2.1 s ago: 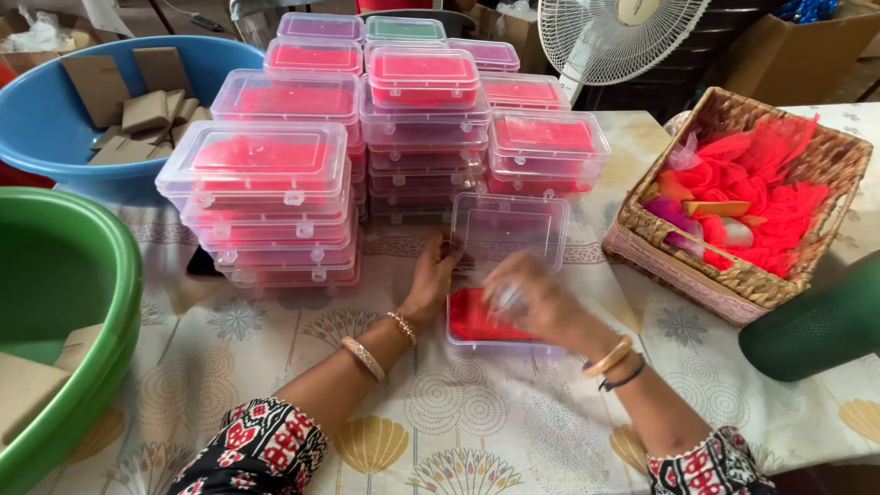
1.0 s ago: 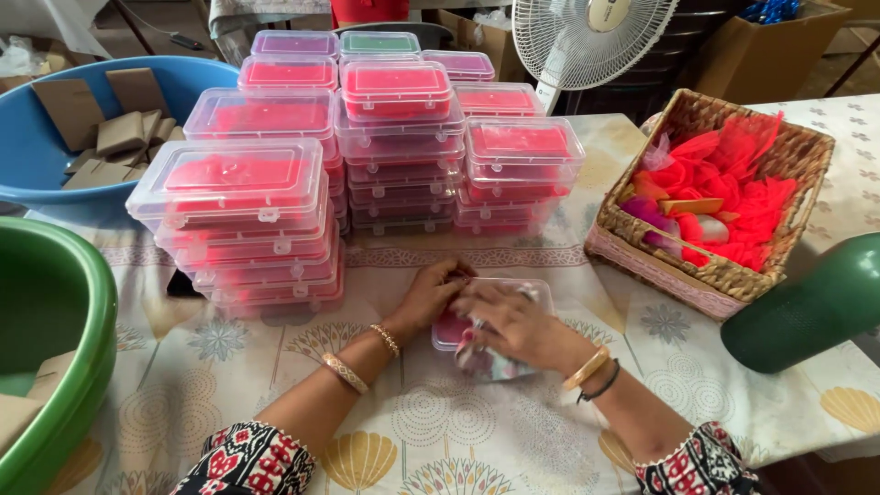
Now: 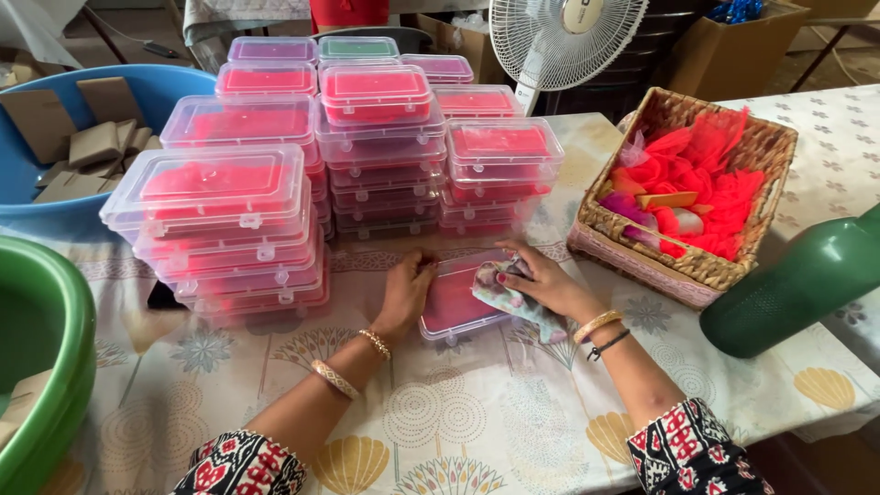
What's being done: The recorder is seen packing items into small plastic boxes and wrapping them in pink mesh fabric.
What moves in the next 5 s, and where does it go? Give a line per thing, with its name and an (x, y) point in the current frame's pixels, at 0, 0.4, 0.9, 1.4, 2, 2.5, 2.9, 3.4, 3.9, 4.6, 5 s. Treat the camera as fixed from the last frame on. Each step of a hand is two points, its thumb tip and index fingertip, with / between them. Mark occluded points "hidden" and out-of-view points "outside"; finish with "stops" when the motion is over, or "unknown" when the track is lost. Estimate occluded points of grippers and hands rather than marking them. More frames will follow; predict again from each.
clear plastic box with pink contents: (467, 296) (467, 300) (464, 295) (459, 295) (475, 288) (468, 290) (474, 292) (476, 290) (475, 289) (446, 278) (441, 277)
light blue floral cloth: (514, 298) (513, 297) (482, 299) (477, 296) (458, 327) (512, 316) (542, 285) (528, 288) (528, 289) (513, 293) (510, 293)
left hand: (434, 266)/(435, 261) (452, 277)/(443, 262) (460, 345)/(459, 269) (452, 357)/(459, 267) (447, 354)/(464, 264) (437, 354)/(465, 280) (436, 353)/(467, 281) (454, 344)/(467, 282) (450, 340)/(466, 281) (444, 321)/(446, 269) (454, 302)/(455, 273)
right hand: (501, 281)/(497, 247) (504, 270)/(500, 248) (479, 289)/(479, 256) (485, 293)/(477, 259) (457, 332)/(437, 309) (503, 327)/(491, 307) (538, 278)/(528, 261) (527, 272)/(523, 254) (525, 276)/(521, 260) (515, 287)/(506, 262) (509, 279)/(500, 262)

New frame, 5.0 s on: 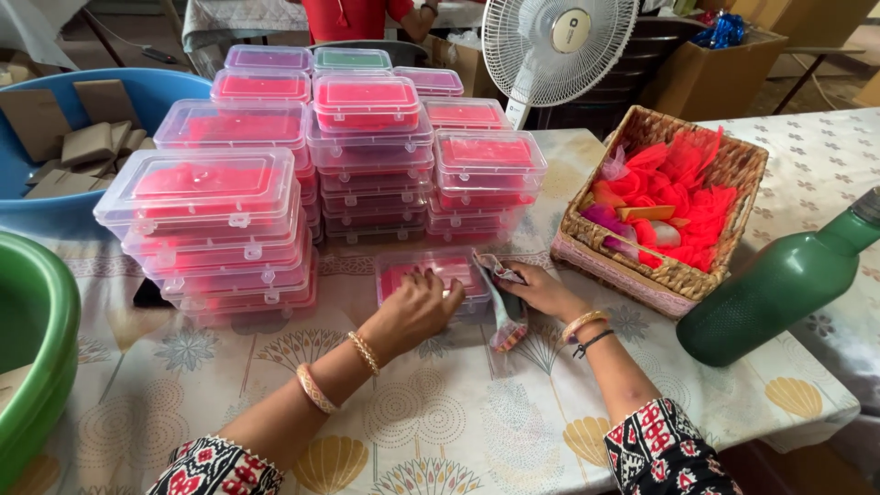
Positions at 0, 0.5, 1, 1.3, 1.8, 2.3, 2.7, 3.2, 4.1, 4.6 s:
clear plastic box with pink contents: (432, 282) (466, 292) (522, 132) (485, 136) (488, 133) (489, 130) (488, 130) (498, 135) stops
light blue floral cloth: (500, 300) (507, 314) (485, 304) (482, 305) (482, 304) (483, 305) (483, 305) (484, 309) (491, 310) (491, 310)
left hand: (444, 307)/(446, 279) (466, 312)/(473, 281) (529, 159)/(540, 125) (488, 163)/(494, 140) (489, 160)/(514, 131) (449, 155)/(468, 146) (465, 156)/(471, 136) (397, 206)/(413, 183) (257, 236)/(255, 200) (253, 230)/(250, 202)
right hand: (499, 285)/(491, 269) (503, 279)/(493, 269) (489, 289)/(492, 276) (486, 294)/(487, 277) (485, 295)/(486, 277) (485, 296)/(482, 275) (485, 298)/(483, 275) (488, 299)/(485, 275) stops

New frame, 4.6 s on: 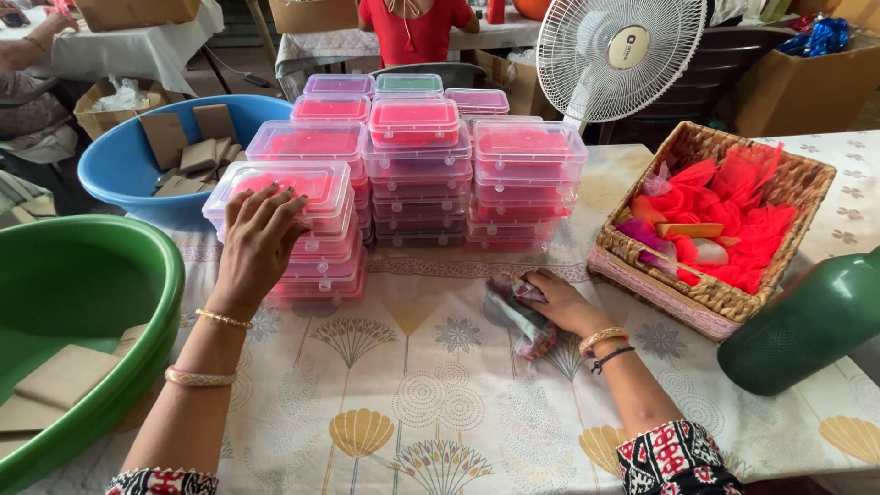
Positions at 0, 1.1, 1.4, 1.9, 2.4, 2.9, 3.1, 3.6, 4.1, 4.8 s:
left hand: (304, 224)/(302, 199) (307, 230)/(303, 197) (297, 233)/(304, 191) (230, 237)/(234, 189) (233, 225)/(239, 195) (232, 224)/(237, 196) (233, 226)/(234, 195) (240, 225)/(240, 194) (238, 226)/(240, 195) (242, 228)/(233, 202)

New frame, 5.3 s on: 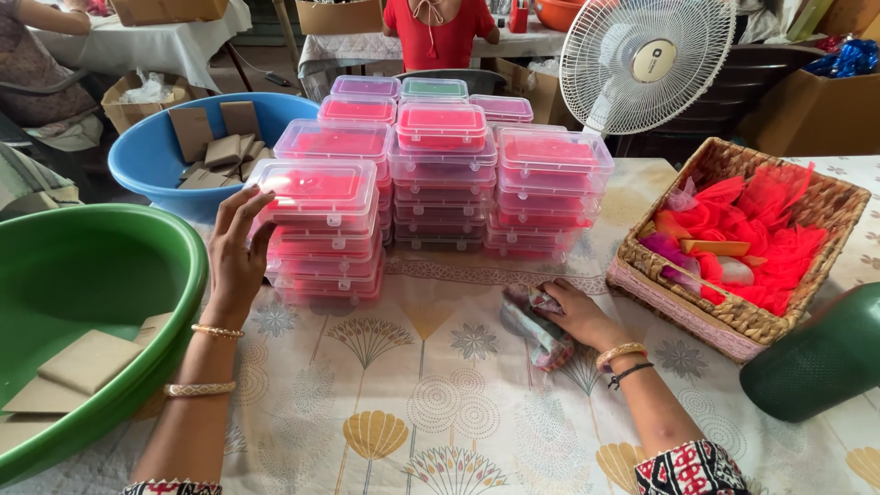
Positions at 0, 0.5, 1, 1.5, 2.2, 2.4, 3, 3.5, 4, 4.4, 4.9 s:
light blue floral cloth: (536, 325) (536, 326) (537, 328) (539, 328) (540, 329) (541, 328) (541, 329) (543, 325) (420, 303) (365, 294) (359, 295)
left hand: (276, 223)/(270, 193) (297, 222)/(284, 196) (343, 225)/(345, 192) (347, 224)/(347, 197) (342, 232)/(342, 193) (343, 230)/(347, 195) (343, 226)/(344, 196) (344, 228)/(344, 198) (253, 207)/(238, 178) (278, 211)/(257, 181) (286, 214)/(256, 184)
right hand: (541, 314)/(542, 285) (544, 315)/(542, 289) (544, 319)/(543, 290) (545, 318)/(544, 288) (545, 318)/(544, 288) (545, 318)/(545, 289) (547, 319)/(545, 289) (552, 315)/(541, 285) (418, 228)/(437, 234) (347, 229)/(356, 179) (346, 226)/(358, 189)

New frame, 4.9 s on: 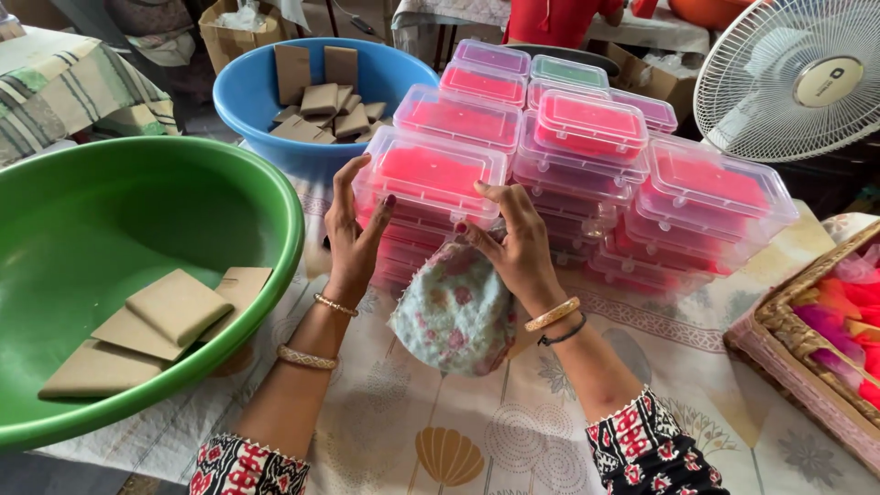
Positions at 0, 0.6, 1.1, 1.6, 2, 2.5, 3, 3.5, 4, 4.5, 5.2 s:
light blue floral cloth: (454, 308) (448, 302) (442, 297) (446, 300) (447, 296) (449, 289) (448, 292) (445, 288) (443, 286) (443, 284) (500, 283)
left hand: (393, 199)/(368, 159) (392, 197)/(366, 158) (393, 196)/(366, 157) (393, 194)/(365, 155) (392, 193)/(364, 150) (395, 191)/(366, 153) (412, 199)/(375, 152) (428, 210)/(431, 186) (425, 209)/(427, 185) (423, 210)/(427, 187) (444, 226)/(442, 188)
right hand: (457, 228)/(477, 188) (455, 228)/(475, 194) (452, 227)/(478, 190) (451, 224)/(480, 189) (452, 222)/(483, 185) (456, 225)/(464, 185) (460, 226)/(463, 188) (473, 226)/(461, 191) (456, 224)/(459, 192) (463, 222)/(461, 194) (507, 220)/(511, 191)

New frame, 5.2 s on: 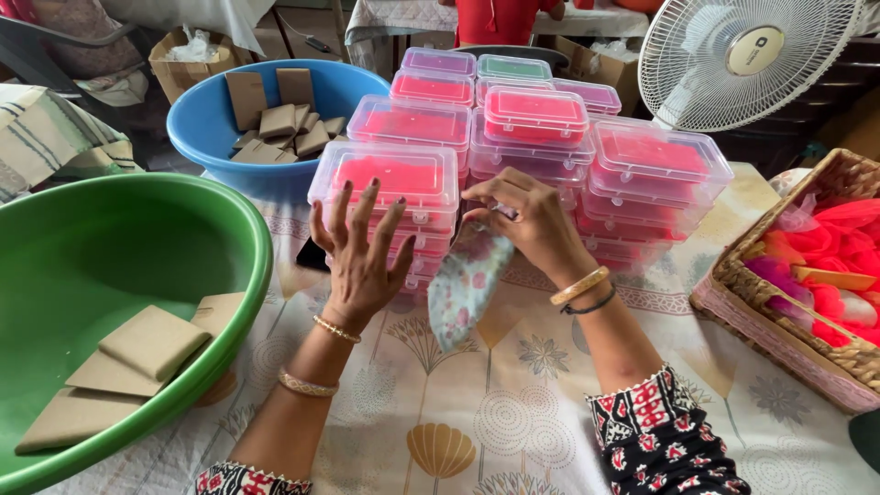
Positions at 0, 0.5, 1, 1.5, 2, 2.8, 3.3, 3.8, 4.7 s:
light blue floral cloth: (467, 282) (529, 299) (551, 350) (578, 315) (569, 331) (573, 318) (567, 316) (581, 333) (584, 317)
brown cardboard pad: (154, 342) (154, 342) (154, 342) hidden hidden (188, 343) (173, 353) (273, 287) (618, 353)
left hand: (409, 235)/(401, 199) (498, 339)/(515, 316) (493, 362)/(513, 348) (488, 360)/(512, 344) (509, 361)/(518, 346) (198, 382)/(174, 325) (194, 395)/(182, 321) (307, 371)/(306, 246) (592, 329)/(609, 330)
right hand: (466, 221)/(465, 193) (530, 243)/(534, 228) (598, 366)/(587, 327) (607, 309)/(624, 301) (599, 336)/(590, 319) (598, 327)/(599, 309) (587, 333)/(591, 309) (606, 342)/(597, 322) (618, 296)/(607, 303)

